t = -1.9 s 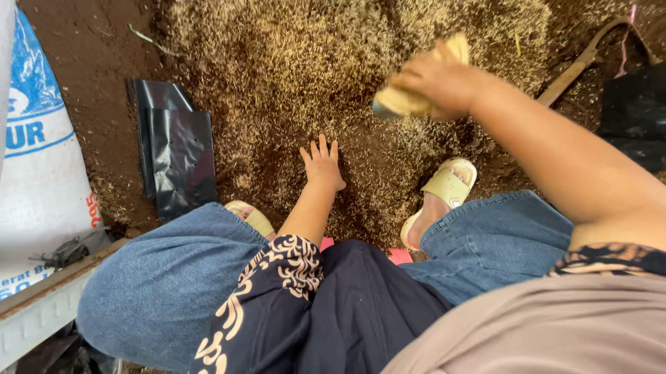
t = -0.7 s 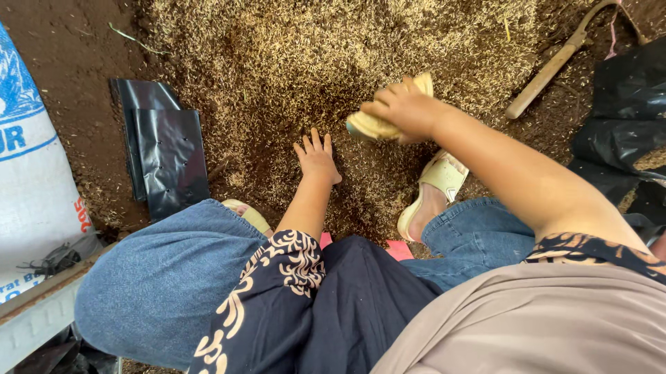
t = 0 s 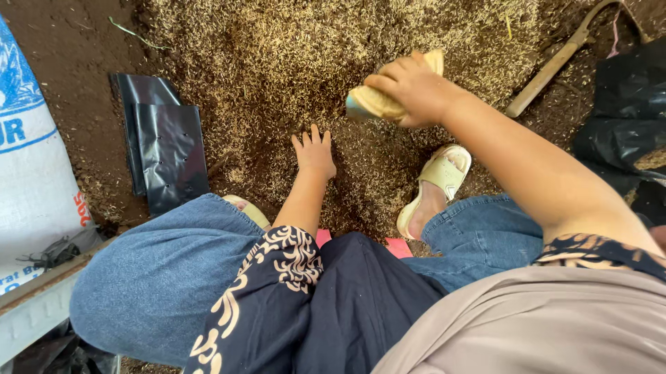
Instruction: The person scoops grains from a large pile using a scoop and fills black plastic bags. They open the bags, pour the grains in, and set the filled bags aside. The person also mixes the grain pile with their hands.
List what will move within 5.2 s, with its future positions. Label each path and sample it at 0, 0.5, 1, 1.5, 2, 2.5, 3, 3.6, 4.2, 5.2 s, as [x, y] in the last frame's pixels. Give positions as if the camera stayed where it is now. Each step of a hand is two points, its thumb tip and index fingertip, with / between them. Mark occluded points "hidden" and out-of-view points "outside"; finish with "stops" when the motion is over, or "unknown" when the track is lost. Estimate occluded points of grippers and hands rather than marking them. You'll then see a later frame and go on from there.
yellow plastic scoop: [390, 93] [371, 149] [379, 81] [359, 11] outside [394, 59] [394, 59] outside outside [508, 19]
short yellow straw piece: [509, 27] [509, 27] [509, 27] [509, 27] [508, 23] [507, 19] [601, 39] stops
left hand: [326, 166]/[324, 128] [306, 137]/[305, 117] [315, 120]/[288, 92] [344, 45]/[349, 40] [334, 60]/[301, 49] [319, 98]/[260, 89] [317, 96]/[256, 83] [317, 97]/[256, 86] [320, 95]/[259, 81] [317, 96]/[259, 81]
right hand: [397, 129]/[369, 89] [383, 165]/[355, 127] [381, 108]/[356, 59] [366, 35]/outside outside [501, 34]/[514, 17] [496, 16]/[516, 21] [592, 1]/outside outside [514, 8]/outside

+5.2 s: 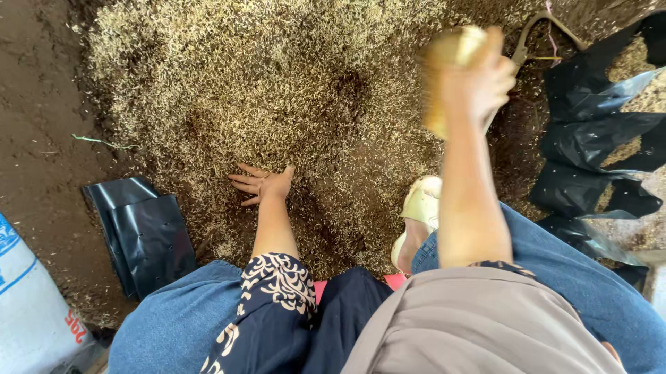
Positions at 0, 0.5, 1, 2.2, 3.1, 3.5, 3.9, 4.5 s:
yellow plastic scoop: [453, 78] [456, 112] outside [452, 57] [447, 52] stops
left hand: [294, 166]/[237, 165] [300, 170]/[244, 167] [300, 169]/[240, 163] [221, 164]/[189, 170] [246, 140]/[248, 140] [224, 124]/[229, 124] [200, 137]/[172, 153] [242, 133]/[238, 128]
right hand: [456, 68]/[495, 33] [440, 120]/[478, 86] outside [464, 39]/[485, 20] [308, 98]/[307, 97] [337, 76]/[337, 66] [343, 59]/[369, 54] [319, 78]/[324, 83]

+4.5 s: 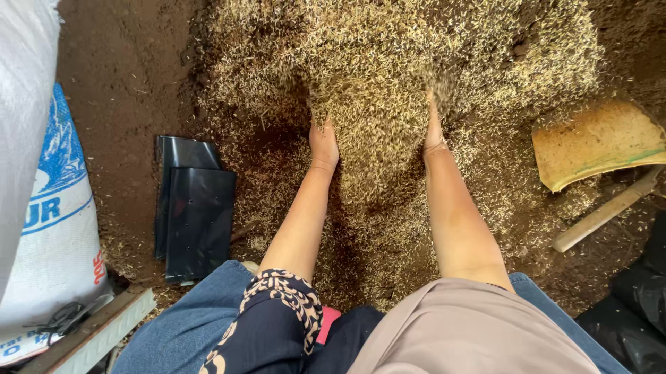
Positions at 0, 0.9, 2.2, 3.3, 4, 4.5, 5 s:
pale green string: [203, 94] [203, 94] [203, 94] [387, 65] [581, 127] stops
left hand: [328, 118]/[324, 110] [315, 113]/[298, 99] [361, 150]/[356, 139] [352, 139]/[344, 123] [226, 61]/[193, 61] [283, 59]/[264, 49] [358, 133]/[353, 119]
right hand: [435, 98]/[430, 101] [469, 102]/[481, 101] [371, 169]/[370, 154] [418, 93]/[402, 71] [447, 5]/outside [294, 53]/[302, 27] [372, 143]/[374, 125]

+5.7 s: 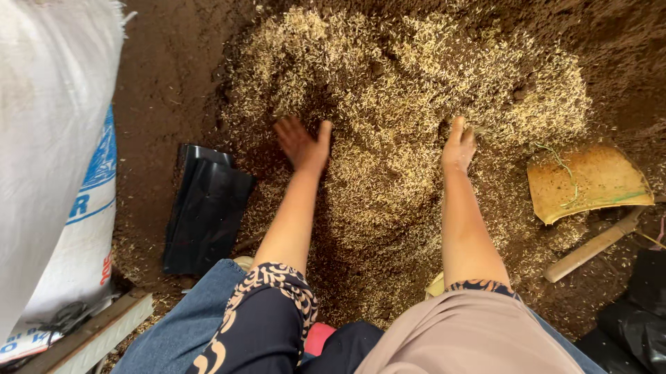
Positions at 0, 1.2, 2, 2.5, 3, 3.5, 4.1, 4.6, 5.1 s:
left hand: [328, 122]/[288, 116] [403, 151]/[398, 147] [364, 149]/[341, 140] [385, 104]/[360, 77] [394, 131]/[379, 114] [390, 158]/[392, 137] [342, 168]/[306, 155] [326, 134]/[287, 124] [368, 121]/[353, 123]
right hand: [463, 118]/[475, 128] [437, 157]/[450, 132] [457, 163]/[469, 159] [428, 95]/[454, 62] [404, 143]/[416, 112] [429, 151]/[423, 154] [472, 179]/[477, 165] [463, 126]/[475, 131] [418, 122]/[430, 124]

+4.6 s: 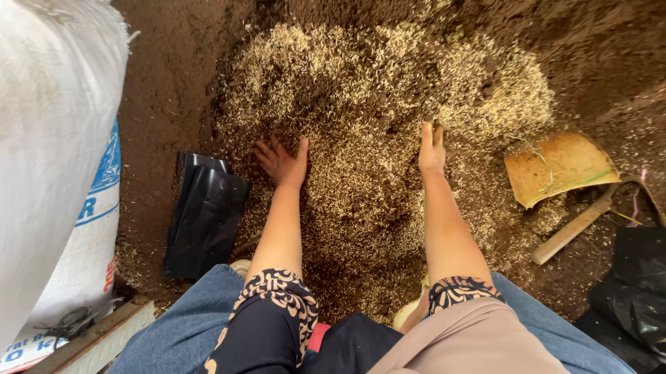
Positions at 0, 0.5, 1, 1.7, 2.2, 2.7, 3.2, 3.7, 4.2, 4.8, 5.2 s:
left hand: [306, 141]/[271, 136] [340, 125]/[330, 131] [310, 122]/[295, 125] [337, 112]/[314, 115] [361, 142]/[360, 129] [379, 157]/[374, 168] [339, 114]/[303, 104] [348, 129]/[343, 131] [363, 167]/[369, 160] [315, 118]/[283, 115] [330, 122]/[321, 134]
right hand: [428, 125]/[442, 130] [384, 123]/[399, 126] [445, 127]/[448, 123] [381, 100]/[409, 112] [389, 158]/[402, 131] [391, 167]/[397, 173] [390, 101]/[416, 86] [350, 135]/[372, 109] [383, 168]/[384, 161] [371, 104]/[401, 92] [354, 107]/[367, 106]

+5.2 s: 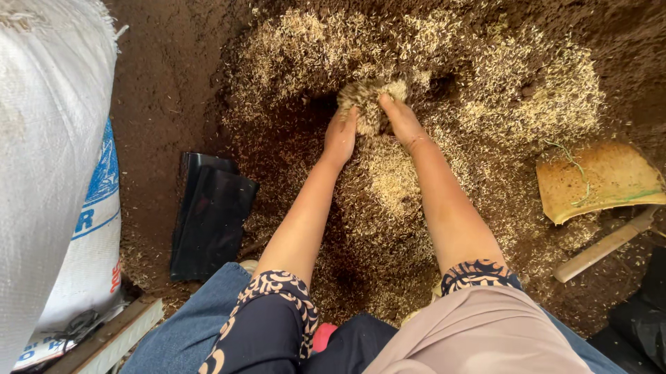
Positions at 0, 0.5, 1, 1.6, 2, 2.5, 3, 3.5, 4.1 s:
left hand: [353, 112]/[341, 123] [378, 150]/[382, 141] [376, 201]/[379, 170] [342, 176]/[307, 170] [365, 147]/[344, 128] [369, 140]/[349, 119] [315, 110]/[286, 101] [284, 67]/[255, 52] [352, 144]/[353, 130]
right hand: [381, 98]/[393, 95] [408, 161]/[404, 139] [413, 199]/[411, 165] [456, 180]/[475, 180] [427, 113]/[426, 116] [421, 108]/[423, 101] [435, 121]/[452, 119] [318, 65]/[297, 34] [369, 146]/[367, 145]

